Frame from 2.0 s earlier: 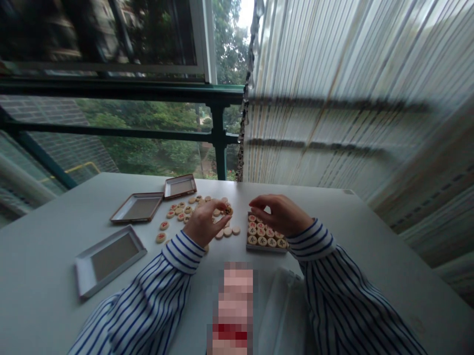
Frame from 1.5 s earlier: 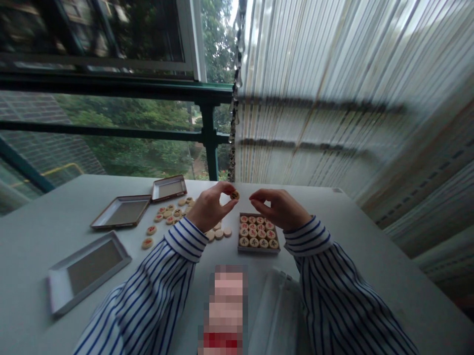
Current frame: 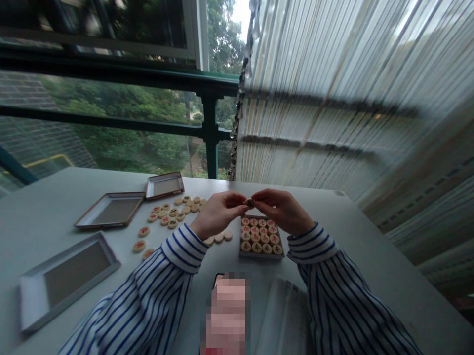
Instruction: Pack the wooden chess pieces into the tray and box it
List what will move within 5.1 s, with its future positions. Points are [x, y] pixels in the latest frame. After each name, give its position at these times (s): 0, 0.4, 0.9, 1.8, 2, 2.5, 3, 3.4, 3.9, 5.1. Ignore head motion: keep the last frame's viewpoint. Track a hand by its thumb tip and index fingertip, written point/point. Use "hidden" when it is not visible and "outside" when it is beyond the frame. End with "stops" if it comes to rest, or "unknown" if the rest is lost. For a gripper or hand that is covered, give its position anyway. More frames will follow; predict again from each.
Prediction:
round wooden chess piece: [249, 203] [250, 203] [249, 204] [251, 208] [251, 208] [252, 209] [263, 212] [265, 220] stops
left hand: [250, 209]/[251, 204] [249, 205]/[253, 201] [250, 207]/[251, 203] [249, 204]/[252, 207] [250, 204]/[251, 207] [248, 207]/[251, 208] [243, 216]/[244, 212] [244, 221]/[244, 219] stops
right hand: [253, 204]/[250, 201] [252, 208]/[247, 202] [253, 207]/[249, 204] [251, 214]/[248, 207] [251, 214]/[249, 207] [255, 214]/[251, 208] [264, 216]/[259, 213] [267, 223]/[263, 221] [266, 229]/[263, 225] [267, 230]/[262, 228]

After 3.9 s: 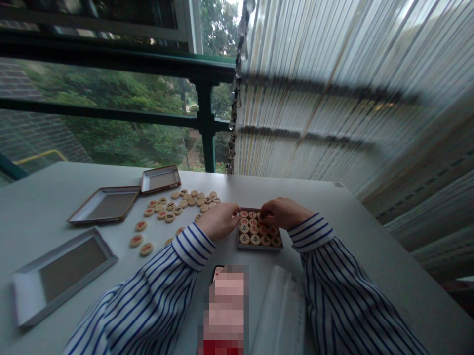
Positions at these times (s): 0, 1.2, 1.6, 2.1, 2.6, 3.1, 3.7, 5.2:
left hand: [241, 217]/[243, 213] [242, 217]/[243, 212] [241, 217]/[243, 213] [242, 217]/[242, 212] [242, 217]/[242, 212] [239, 214]/[240, 208] [233, 203]/[234, 199] [229, 199]/[230, 194]
right hand: [265, 221]/[262, 218] [266, 222]/[261, 220] [268, 223]/[261, 221] [268, 223]/[261, 222] [268, 223]/[261, 221] [274, 213]/[269, 212] [274, 207]/[271, 208] [267, 223]/[261, 223]

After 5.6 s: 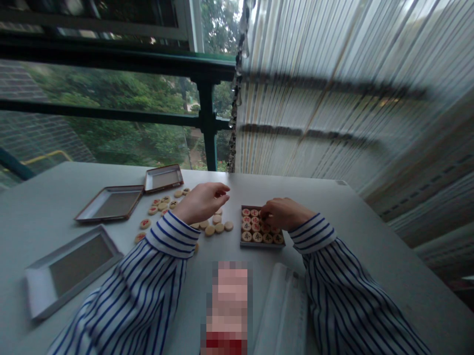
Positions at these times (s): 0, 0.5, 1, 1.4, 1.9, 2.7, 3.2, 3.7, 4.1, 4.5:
left hand: [230, 197]/[231, 192] [221, 190]/[222, 185] [208, 188]/[208, 182] [206, 191]/[207, 189] [211, 197]/[211, 194] [213, 197]/[211, 198] [213, 197]/[212, 197] [213, 197]/[211, 199] [213, 192]/[211, 192] [214, 189]/[211, 186]
right hand: [269, 222]/[263, 221] [267, 206]/[265, 208] [258, 200]/[255, 199] [246, 194]/[243, 193] [223, 191]/[222, 187] stops

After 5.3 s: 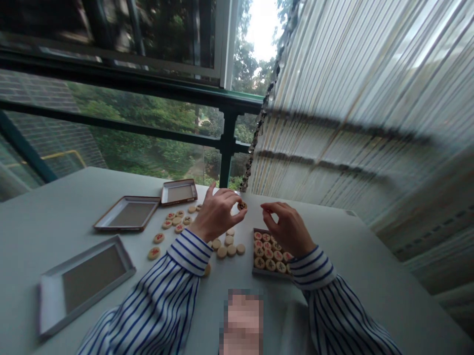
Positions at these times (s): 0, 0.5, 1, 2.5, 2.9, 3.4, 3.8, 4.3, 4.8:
round wooden chess piece: [241, 205] [253, 216] [260, 223] stops
left hand: [246, 211]/[244, 205] [257, 221]/[254, 214] [264, 229]/[262, 223] [266, 222]/[267, 217] [263, 220]/[265, 216] [266, 224]/[266, 219] [264, 222]/[263, 219] stops
right hand: [266, 213]/[260, 207] [272, 221]/[265, 216] [273, 220]/[266, 218] [271, 219]/[267, 219] [269, 221]/[265, 218] [268, 222]/[264, 221] [268, 229]/[261, 220] [266, 229]/[262, 221] [264, 231]/[262, 222]

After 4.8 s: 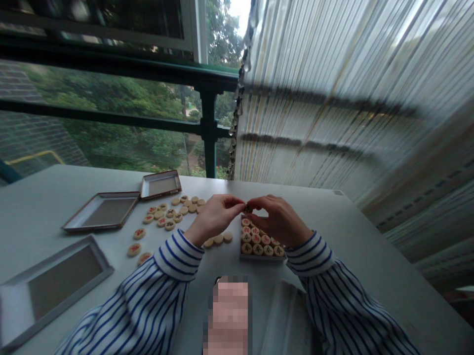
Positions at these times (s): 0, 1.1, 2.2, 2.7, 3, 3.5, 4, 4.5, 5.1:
round wooden chess piece: [248, 208] [256, 221] [256, 226] stops
left hand: [246, 206]/[249, 207] [243, 215]/[243, 211] stops
right hand: [249, 216]/[247, 208] [257, 224]/[256, 220] [256, 228]/[256, 225] [258, 227]/[256, 224] [258, 227]/[254, 226] [259, 228]/[256, 230] stops

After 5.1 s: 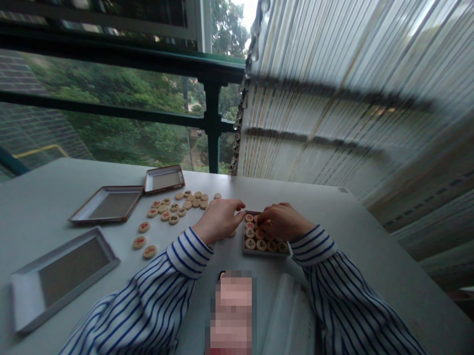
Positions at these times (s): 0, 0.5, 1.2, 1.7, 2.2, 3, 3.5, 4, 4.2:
left hand: [247, 212]/[246, 208] [246, 212]/[246, 208] [243, 209]/[243, 205] [235, 200]/[234, 196] [226, 189]/[225, 185] [206, 175]/[206, 172] [189, 178]/[190, 174] [157, 196]/[161, 191] [154, 206]/[160, 200]
right hand: [264, 226]/[259, 226] [264, 225]/[260, 227] [268, 210]/[265, 210] [271, 200]/[266, 199] [272, 195]/[267, 194] [268, 198]/[261, 194] [262, 203]/[254, 198] [256, 207]/[249, 204] [250, 210]/[244, 207]

